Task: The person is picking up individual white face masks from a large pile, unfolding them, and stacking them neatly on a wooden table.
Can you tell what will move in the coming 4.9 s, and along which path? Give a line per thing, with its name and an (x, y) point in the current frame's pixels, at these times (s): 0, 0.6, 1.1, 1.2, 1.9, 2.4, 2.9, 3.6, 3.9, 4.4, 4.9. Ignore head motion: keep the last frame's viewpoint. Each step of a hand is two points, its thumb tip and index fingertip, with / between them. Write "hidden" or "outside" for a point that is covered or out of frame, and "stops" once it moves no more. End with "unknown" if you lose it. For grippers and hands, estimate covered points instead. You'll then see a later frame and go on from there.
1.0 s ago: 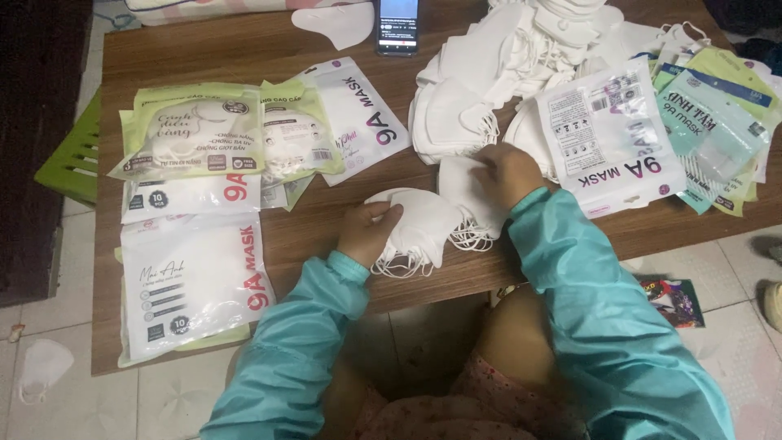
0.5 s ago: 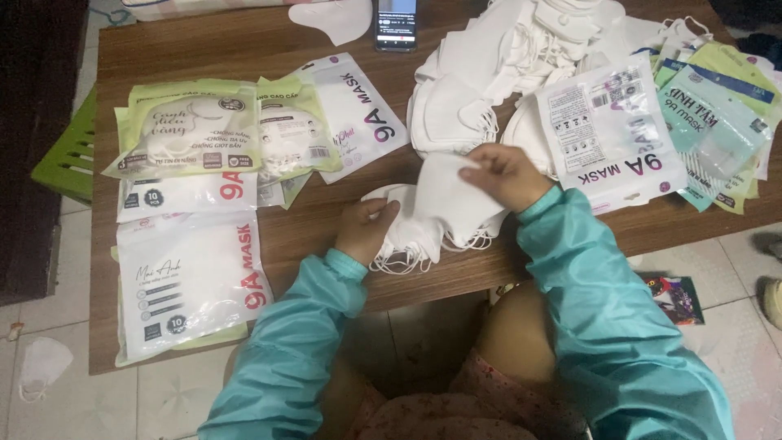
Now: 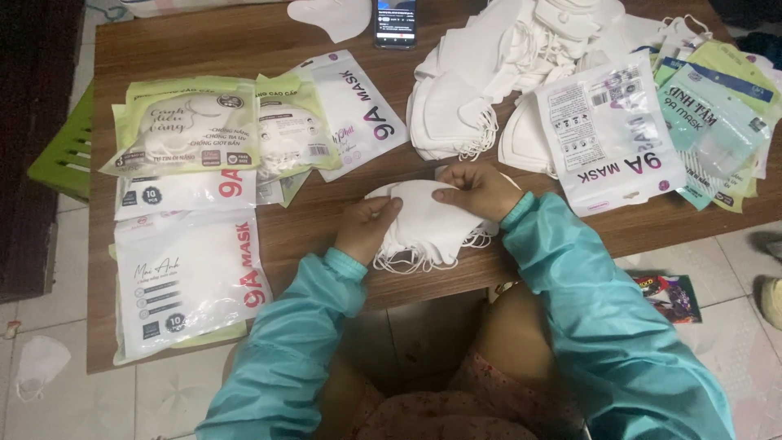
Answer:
white face mask: hidden (467, 193) (467, 193) (467, 193) (464, 190) (488, 179) (493, 159) (438, 225) (435, 229) (434, 230) (426, 221)
left hand: (399, 201)/(398, 204) (399, 201)/(395, 205) (399, 204)/(397, 207) (400, 204)/(399, 207) (401, 204)/(401, 207) (396, 202)/(391, 204) (389, 200)/(382, 202) (402, 203)/(398, 205) (400, 204)/(402, 206) (410, 210)/(401, 212) (403, 206)/(392, 205)
right hand: (438, 198)/(437, 191) (461, 188)/(472, 153) (463, 196)/(470, 161) (465, 197)/(473, 163) (469, 187)/(467, 168) (492, 146)/(494, 139) (518, 116)/(524, 110) (433, 195)/(431, 181) (424, 201)/(422, 188) (422, 202)/(421, 191) (465, 197)/(468, 167)

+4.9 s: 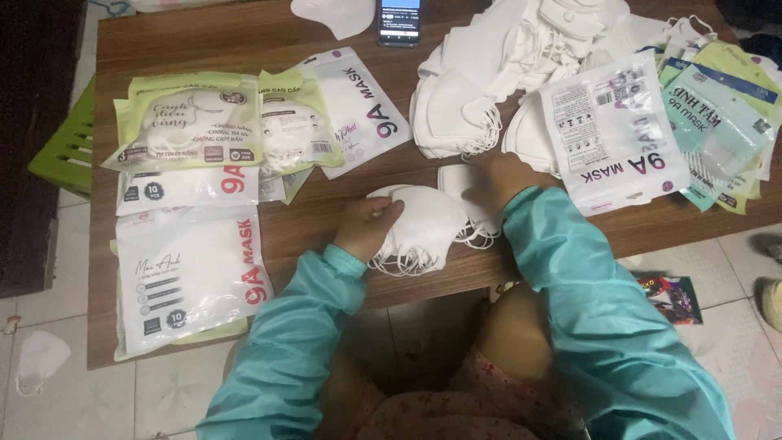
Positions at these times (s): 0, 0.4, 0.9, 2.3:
white face mask: (466, 193) (474, 203) (487, 173) (435, 222)
right hand: (467, 196)/(470, 166) (467, 195)/(471, 176) (487, 141)/(496, 131) (428, 201)/(427, 197)

